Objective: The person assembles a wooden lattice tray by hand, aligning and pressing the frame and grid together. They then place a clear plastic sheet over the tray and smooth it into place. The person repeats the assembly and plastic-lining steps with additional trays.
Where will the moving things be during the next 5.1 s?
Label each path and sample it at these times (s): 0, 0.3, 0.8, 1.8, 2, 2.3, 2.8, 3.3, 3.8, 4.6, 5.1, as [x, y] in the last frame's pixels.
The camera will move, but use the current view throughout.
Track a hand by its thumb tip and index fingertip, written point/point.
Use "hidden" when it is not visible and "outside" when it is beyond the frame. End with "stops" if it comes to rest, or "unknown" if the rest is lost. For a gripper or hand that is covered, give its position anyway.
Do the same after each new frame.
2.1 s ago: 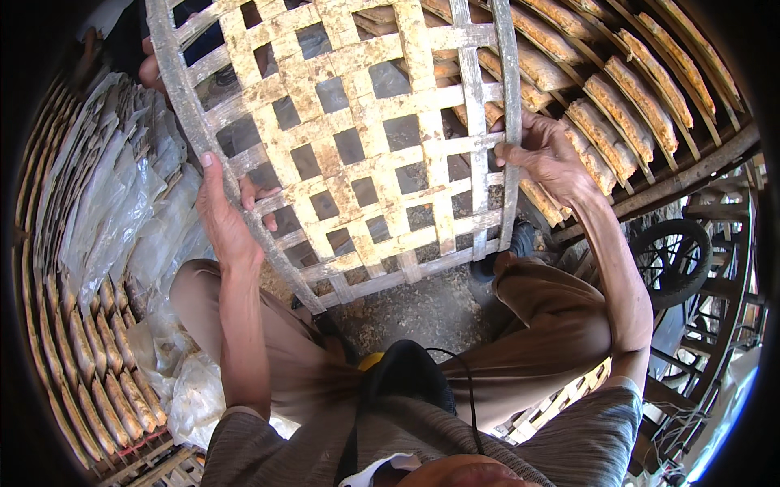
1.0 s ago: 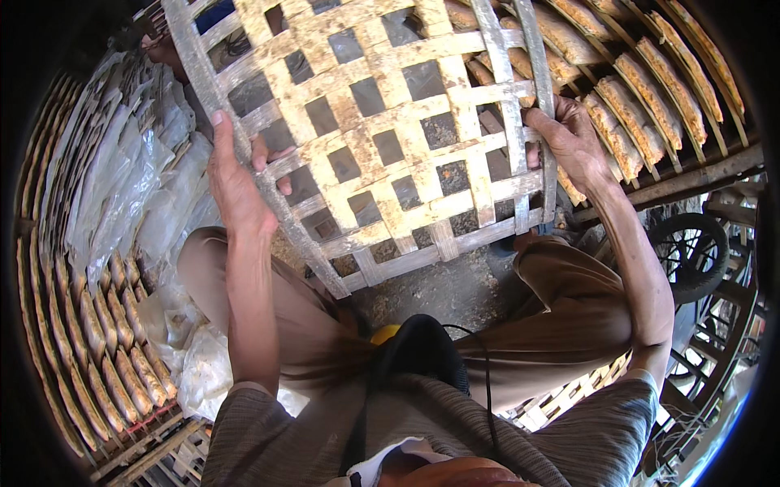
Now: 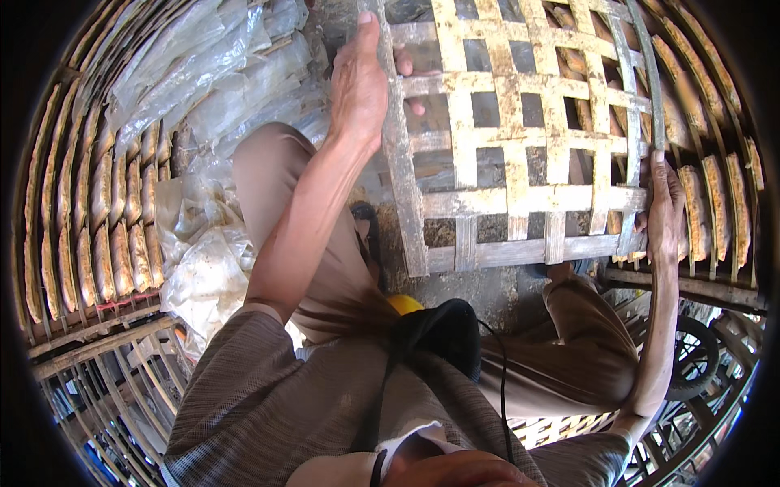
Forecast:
woven bamboo lattice tray: [518, 97] [551, 68] [613, 41] [598, 58] [601, 65] [588, 47] [585, 53] [631, 50] [662, 58] [668, 35] [647, 27]
left hand: [373, 14]/[404, 35] [423, 26]/[451, 42] [469, 146]/[480, 102] [433, 67]/[433, 71] [435, 78]/[443, 79] [434, 85]/[444, 79] [440, 64]/[444, 75] [506, 154]/[506, 131] [505, 124]/[508, 112] [484, 108]/[477, 123] [491, 128]/[481, 126]
right hand: [659, 151]/[641, 166] [678, 159]/[659, 169] [728, 175]/[706, 175] [720, 172]/[696, 166] [717, 170]/[695, 166] [714, 175]/[693, 174] [709, 174]/[693, 165] [740, 210]/[727, 206] [752, 224]/[738, 209] [739, 207]/[726, 196] [733, 205]/[714, 202]

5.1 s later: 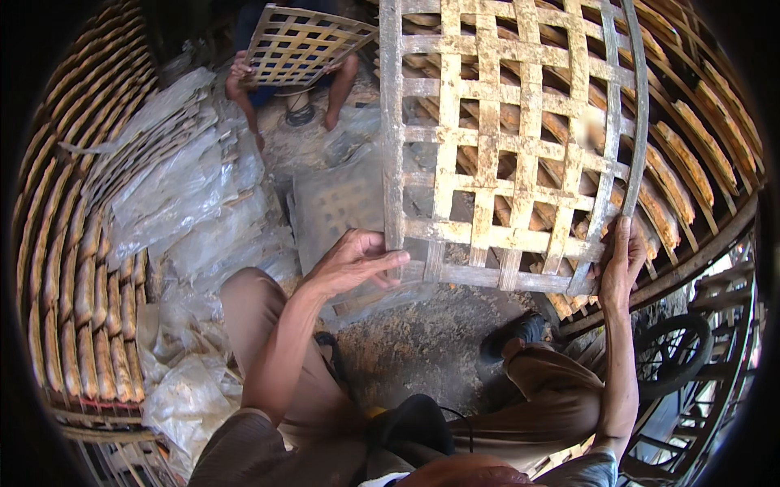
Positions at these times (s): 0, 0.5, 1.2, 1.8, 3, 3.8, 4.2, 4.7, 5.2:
woven bamboo lattice tray: [509, 128] [438, 177] [459, 228] [447, 220] [491, 190] [401, 183] [433, 239] [447, 256] [456, 255]
left hand: [407, 257]/[402, 256] [351, 211]/[333, 188] [406, 246]/[403, 238] [456, 336]/[483, 319] [445, 316]/[447, 311] [307, 190]/[338, 198] [366, 223]/[376, 238] [391, 237]/[399, 251] [398, 235]/[402, 248]
right hand: [625, 218]/[609, 228] [556, 228]/[553, 206] [549, 252]/[557, 262] [486, 287]/[478, 315] [493, 281]/[492, 304] [449, 392]/[448, 394] [427, 251]/[425, 219] [435, 273]/[422, 252] [428, 280]/[421, 265]

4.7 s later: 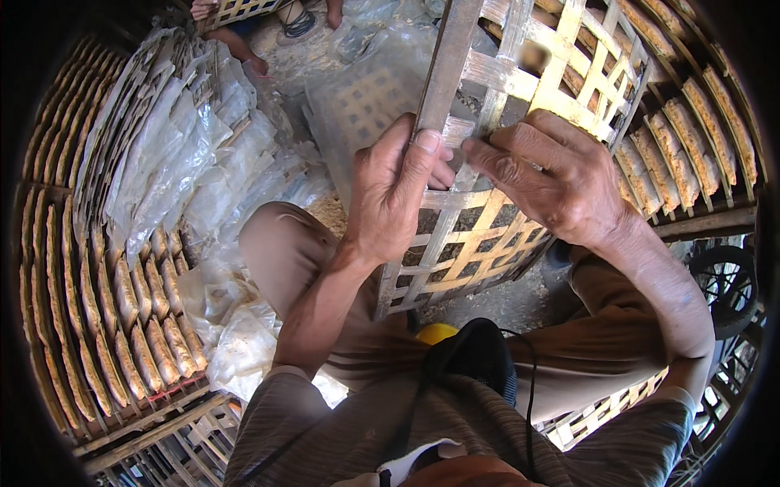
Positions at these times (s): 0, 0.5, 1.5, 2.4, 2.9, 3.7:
woven bamboo lattice tray: [518, 152] [531, 151] [582, 158] [582, 145] [570, 160] [535, 154]
left hand: [429, 131]/[446, 149] [439, 127]/[449, 143] [451, 153]/[470, 160] [465, 159]/[469, 171] [455, 154]/[467, 166] [443, 136]/[434, 125]
right hand: [501, 176]/[479, 149] [492, 186]/[480, 167] [557, 70]/[564, 32] [632, 66]/[625, 80] [536, 122]/[540, 102] [499, 114]/[487, 130]

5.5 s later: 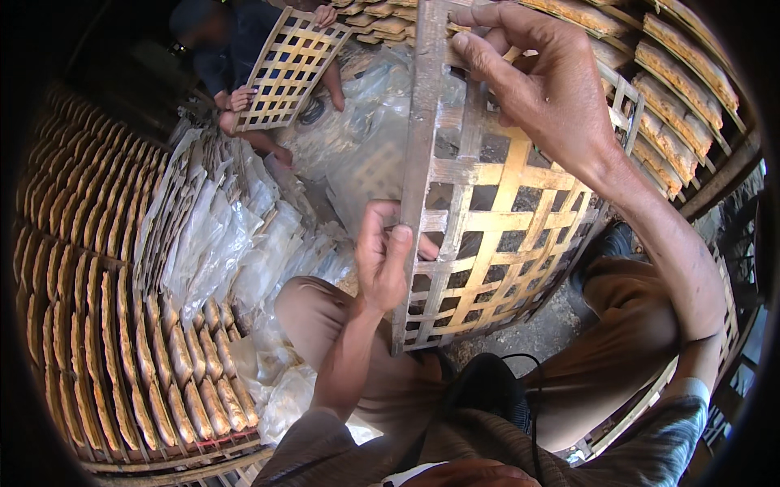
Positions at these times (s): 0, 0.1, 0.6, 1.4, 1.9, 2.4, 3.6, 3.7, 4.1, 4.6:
woven bamboo lattice tray: [518, 177] [529, 174] [519, 178] [529, 174] [498, 175] [424, 161] [506, 134] [513, 129] [511, 125] [519, 112]
left hand: [404, 224]/[408, 209] [411, 225]/[415, 211] [409, 224]/[413, 210] [413, 227]/[420, 216] [394, 204]/[404, 197] [306, 192]/[333, 184] [386, 190]/[396, 171] [397, 197]/[402, 173] [399, 196]/[397, 178] [373, 181]/[396, 184]
right hand: [473, 54]/[461, 48] [484, 38]/[469, 36] [460, 72]/[451, 43] [501, 30]/[492, 31] [473, 78]/[473, 79] [538, 53]/[566, 17] [631, 49]/[623, 40] [641, 47]/[634, 38] [643, 48]/[636, 41] [663, 32]/[656, 30]

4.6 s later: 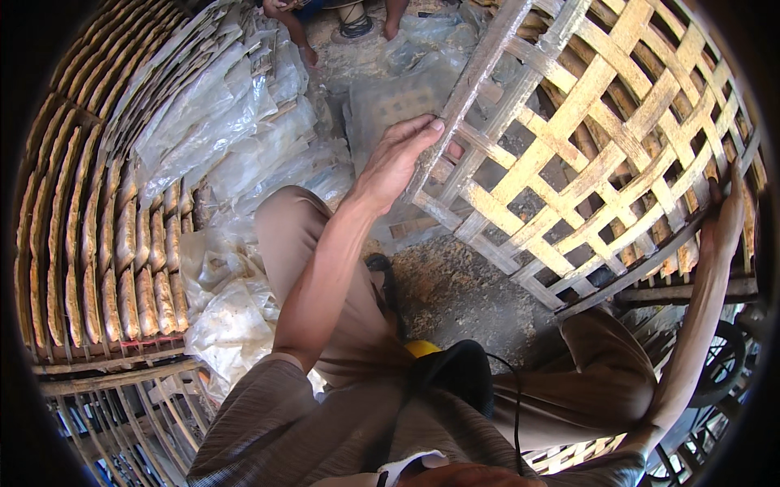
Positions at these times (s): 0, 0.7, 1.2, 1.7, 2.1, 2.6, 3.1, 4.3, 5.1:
woven bamboo lattice tray: [603, 140] [599, 93] [603, 112] [611, 109] [608, 133] [595, 137] [538, 80] [536, 18] [587, 67]
left hand: [442, 121]/[458, 136] [444, 122]/[450, 110] [463, 171]/[460, 122] [460, 188]/[470, 142] [458, 174]/[458, 138] [433, 120]/[449, 127] [373, 94]/[395, 107] [367, 102]/[392, 124] [378, 124]/[390, 146]
right hand: [735, 165]/[729, 156] [731, 158]/[714, 142] [736, 165]/[726, 148] [742, 168]/[732, 147] [741, 159]/[728, 147] [736, 153]/[716, 160] [697, 156]/[715, 129] [717, 134]/[733, 112] [728, 172]/[730, 162]

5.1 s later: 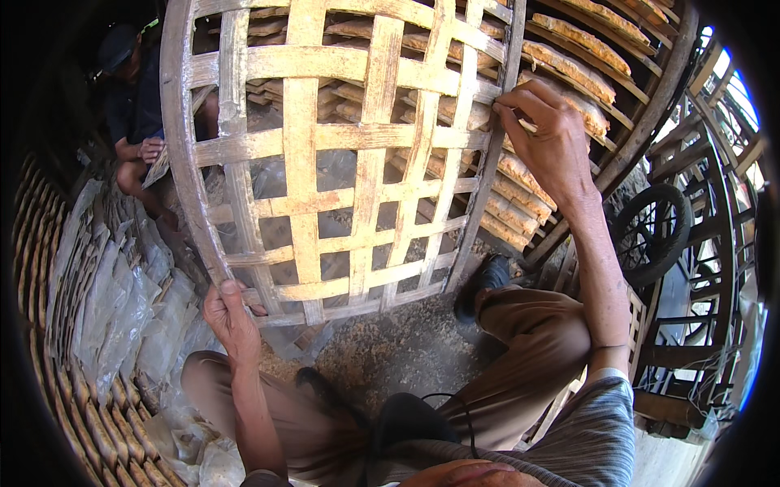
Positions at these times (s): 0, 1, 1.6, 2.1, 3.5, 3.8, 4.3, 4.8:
woven bamboo lattice tray: [347, 134] [329, 125] [349, 130] [311, 121] [339, 153] [411, 130] [393, 193] [305, 235]
left hand: [222, 281]/[241, 290] [215, 277]/[237, 289] [232, 277]/[251, 286] [217, 271]/[238, 283] [270, 275]/[292, 279] [298, 301]/[289, 286] [275, 325]/[267, 314] [311, 381]/[300, 373]
right hand: [508, 110]/[505, 100] [493, 93]/[499, 64] [499, 105]/[506, 101] [494, 126]/[495, 120] [474, 115]/[472, 122] [514, 104]/[518, 124] [458, 155]/[470, 153] [346, 199]/[357, 194]

